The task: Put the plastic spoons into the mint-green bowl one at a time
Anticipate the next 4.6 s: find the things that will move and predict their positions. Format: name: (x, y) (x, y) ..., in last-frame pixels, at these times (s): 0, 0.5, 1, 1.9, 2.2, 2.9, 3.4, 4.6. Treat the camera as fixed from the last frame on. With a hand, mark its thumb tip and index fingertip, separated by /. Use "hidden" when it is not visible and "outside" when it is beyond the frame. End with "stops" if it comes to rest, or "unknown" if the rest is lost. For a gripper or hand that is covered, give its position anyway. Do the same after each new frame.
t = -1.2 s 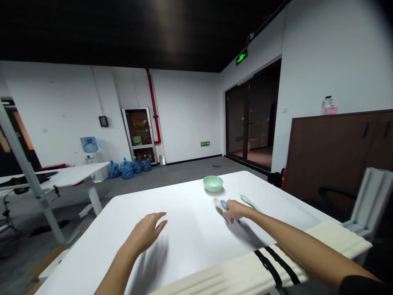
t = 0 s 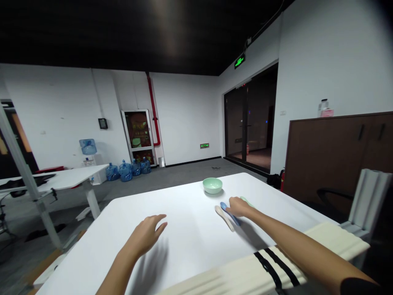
blue plastic spoon: hidden (225, 203) (200, 216) (199, 225) stops

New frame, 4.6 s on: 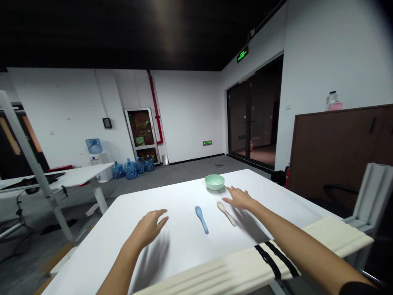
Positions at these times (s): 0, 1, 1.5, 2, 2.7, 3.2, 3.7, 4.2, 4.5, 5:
beige plastic spoon: (226, 213) (226, 213) (226, 213) (219, 193) (215, 180) stops
right hand: (223, 198)/(226, 187) (223, 198)/(226, 190) (223, 202)/(228, 198) unknown

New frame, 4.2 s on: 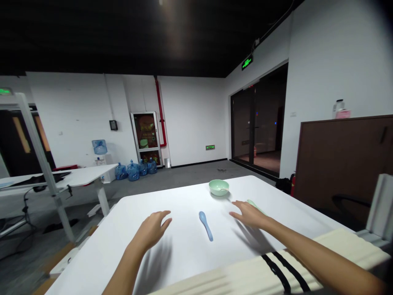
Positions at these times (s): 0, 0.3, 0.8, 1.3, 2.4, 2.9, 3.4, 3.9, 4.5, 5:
beige plastic spoon: (223, 190) (223, 190) (220, 187) (218, 183) hidden (253, 211) (253, 210) (257, 214) stops
mint-green plastic spoon: (253, 205) (253, 205) (253, 205) (253, 205) (253, 205) (253, 205) (253, 205) (257, 207) (255, 203) (231, 211)
right hand: (232, 213)/(232, 202) (231, 199)/(231, 195) (221, 186)/(225, 186) (223, 185)/(224, 185) unknown

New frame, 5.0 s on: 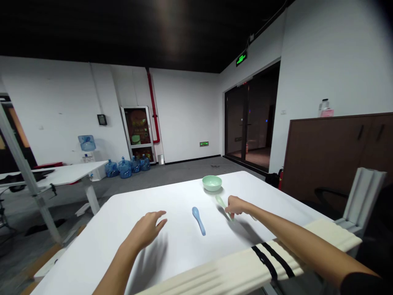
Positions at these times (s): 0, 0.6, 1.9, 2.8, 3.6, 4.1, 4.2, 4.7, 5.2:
beige plastic spoon: (252, 216) (252, 216) (252, 216) (252, 216) (239, 190) (215, 179) (214, 181) (213, 184) (216, 186)
mint-green plastic spoon: (223, 206) (224, 214) stops
right hand: (228, 214)/(233, 216) (229, 220)/(233, 223) (226, 191)/(228, 181) (237, 194)/(240, 190) (240, 196)/(242, 196) (219, 183)/(221, 182) (217, 183)/(220, 182) (214, 183)/(218, 186) (225, 191)/(229, 178)

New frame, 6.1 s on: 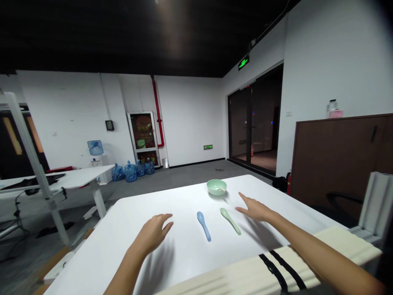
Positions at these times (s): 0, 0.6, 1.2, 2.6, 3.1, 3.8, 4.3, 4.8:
beige plastic spoon: (220, 191) (220, 191) (220, 191) (215, 188) (212, 185) (208, 216) (209, 220) (208, 219)
right hand: (237, 208)/(239, 192) (237, 207)/(239, 193) (237, 207)/(239, 200) (219, 188)/(221, 187) (217, 187)/(219, 185) (214, 221)/(218, 223) (217, 229)/(219, 229) (215, 228)/(218, 228)

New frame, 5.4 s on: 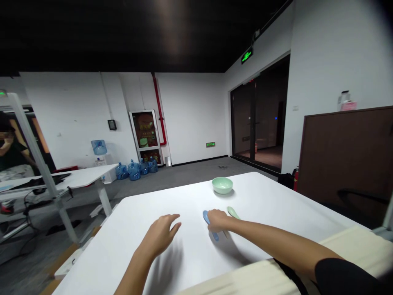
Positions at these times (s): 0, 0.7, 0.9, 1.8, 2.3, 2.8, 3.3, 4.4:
beige plastic spoon: (225, 232) (225, 232) (225, 232) (225, 232) (225, 232) (225, 232) (225, 232) (221, 222)
blue plastic spoon: (210, 225) (250, 200) (256, 205) (258, 209) (259, 209) (260, 212) stops
right hand: (211, 232)/(212, 227) (252, 204)/(257, 205) (258, 208)/(261, 208) (262, 215)/(266, 216) (261, 215)/(266, 216) (244, 196)/(249, 193) (236, 209)/(237, 196) (222, 231)/(225, 227)

